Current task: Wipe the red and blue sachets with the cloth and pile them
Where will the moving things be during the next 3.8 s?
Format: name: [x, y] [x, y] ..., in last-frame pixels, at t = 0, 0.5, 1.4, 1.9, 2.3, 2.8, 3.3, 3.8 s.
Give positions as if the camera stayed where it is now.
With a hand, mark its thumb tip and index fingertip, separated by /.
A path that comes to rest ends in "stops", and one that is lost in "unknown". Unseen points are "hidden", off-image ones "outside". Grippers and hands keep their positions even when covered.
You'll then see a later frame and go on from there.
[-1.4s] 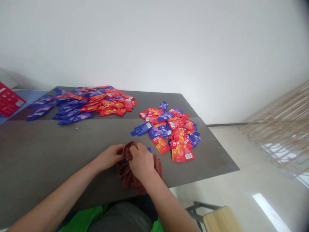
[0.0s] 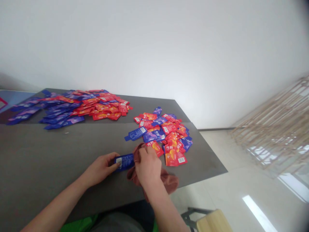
brown cloth: [151, 174] [149, 173] [145, 176] [144, 177] [133, 176] [149, 175] [154, 176] [146, 192]
right hand: [137, 157]/[138, 156] [140, 155]/[140, 154] [138, 156]/[137, 155] [138, 158]/[137, 157] [123, 163]/[123, 162] [136, 156]/[137, 157] [149, 155]/[148, 155] [131, 183]/[131, 183]

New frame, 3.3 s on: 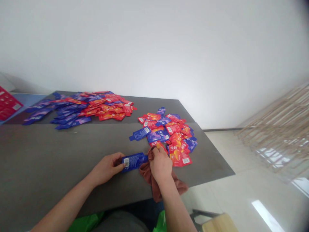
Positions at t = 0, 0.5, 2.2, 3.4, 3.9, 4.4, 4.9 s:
brown cloth: [158, 176] [150, 191] hidden hidden hidden [141, 181] [125, 181]
blue sachet: [133, 162] [132, 161] [153, 147] stops
blue sachet: [36, 117] [36, 117] [36, 117] [40, 111] [39, 112] [49, 126] [110, 164]
left hand: [127, 163]/[126, 164] [126, 162]/[126, 161] [35, 127]/[39, 127] [44, 119]/[36, 120] [41, 119]/[35, 118] [50, 128]/[53, 134] [119, 161]/[119, 162]
right hand: [153, 155]/[152, 155] [136, 181]/[136, 182] unknown

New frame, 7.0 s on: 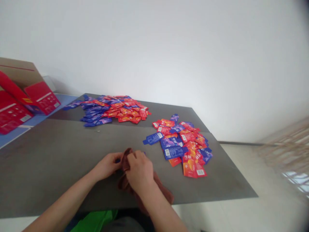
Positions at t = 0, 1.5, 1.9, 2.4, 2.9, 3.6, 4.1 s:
brown cloth: [138, 182] [142, 179] [154, 182] [154, 182] [156, 183] [154, 185] [153, 188]
right hand: [131, 162]/[132, 161] [132, 163]/[131, 163] [153, 156]/[152, 156] [153, 156]/[152, 156] [155, 156]/[155, 157] [151, 164]/[151, 163] [153, 174]/[150, 169]

